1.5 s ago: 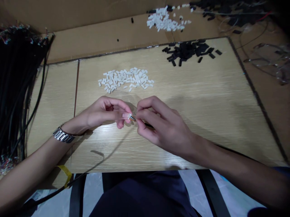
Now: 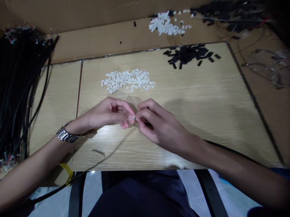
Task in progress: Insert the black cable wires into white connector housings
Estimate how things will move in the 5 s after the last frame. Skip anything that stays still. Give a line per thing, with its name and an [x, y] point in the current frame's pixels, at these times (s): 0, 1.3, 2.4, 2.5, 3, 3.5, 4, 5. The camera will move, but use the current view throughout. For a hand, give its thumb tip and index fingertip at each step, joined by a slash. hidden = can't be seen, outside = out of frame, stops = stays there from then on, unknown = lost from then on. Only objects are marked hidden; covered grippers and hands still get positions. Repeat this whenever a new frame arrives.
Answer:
black cable with thin wires: [149, 125] [144, 120] [153, 119] [153, 118] [148, 114] [156, 120] [153, 121] [152, 120]
white connector housing: [133, 119] [132, 115] [134, 115] [133, 117] [133, 116] [134, 115] [134, 113] [134, 112]
left hand: [135, 119]/[136, 119] [133, 116]/[133, 114] [133, 118]/[133, 116] [133, 120]/[134, 117] [130, 121]/[138, 120] [134, 120]/[136, 113] [137, 115]/[133, 119] [133, 113]/[133, 118]
right hand: [139, 120]/[137, 123] [133, 116]/[136, 119] [137, 116]/[137, 118] [135, 117]/[137, 119] [135, 120]/[137, 122] [139, 117]/[141, 119] [140, 116]/[141, 119] [141, 115]/[140, 118]

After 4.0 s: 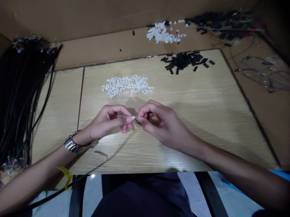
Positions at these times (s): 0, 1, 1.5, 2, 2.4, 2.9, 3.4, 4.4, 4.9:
black cable with thin wires: [152, 125] [150, 124] [152, 124] [152, 123] [152, 126] [152, 123] [149, 126] outside outside
white connector housing: [133, 118] [133, 116] [134, 119] [133, 117] [134, 117] [134, 115] [131, 116] outside [21, 28]
right hand: [139, 120]/[140, 123] [140, 119]/[139, 122] [140, 120]/[138, 123] [140, 119]/[138, 123] [140, 121]/[139, 124] [140, 119]/[139, 123] [139, 120]/[137, 125] outside/[152, 0] outside/[103, 1]

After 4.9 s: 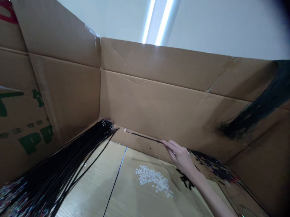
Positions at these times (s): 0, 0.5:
black cable with thin wires: [161, 142] [149, 134]
white connector housing: [125, 130] [117, 126]
right hand: [167, 146]/[161, 142] [144, 131]/[144, 126]

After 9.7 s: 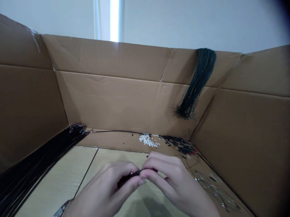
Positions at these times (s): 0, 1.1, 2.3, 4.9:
black cable with thin wires: [127, 178] [119, 204] [119, 185] [110, 212]
short black sleeve: hidden [156, 167] hidden [144, 187]
left hand: [141, 178]/[142, 180] [137, 154]/[141, 162] [135, 168]/[130, 184] [144, 188]/[147, 200]
right hand: [143, 168]/[145, 181] [155, 167]/[158, 170] [146, 176]/[137, 167] [151, 191]/[143, 192]

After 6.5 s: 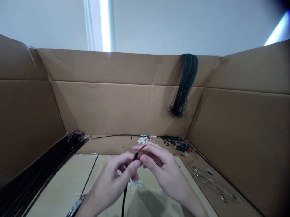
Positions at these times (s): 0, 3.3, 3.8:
black cable with thin wires: [125, 194] outside outside
right hand: [140, 154]/[135, 158] [134, 157]/[135, 152] [132, 188]/[131, 192]

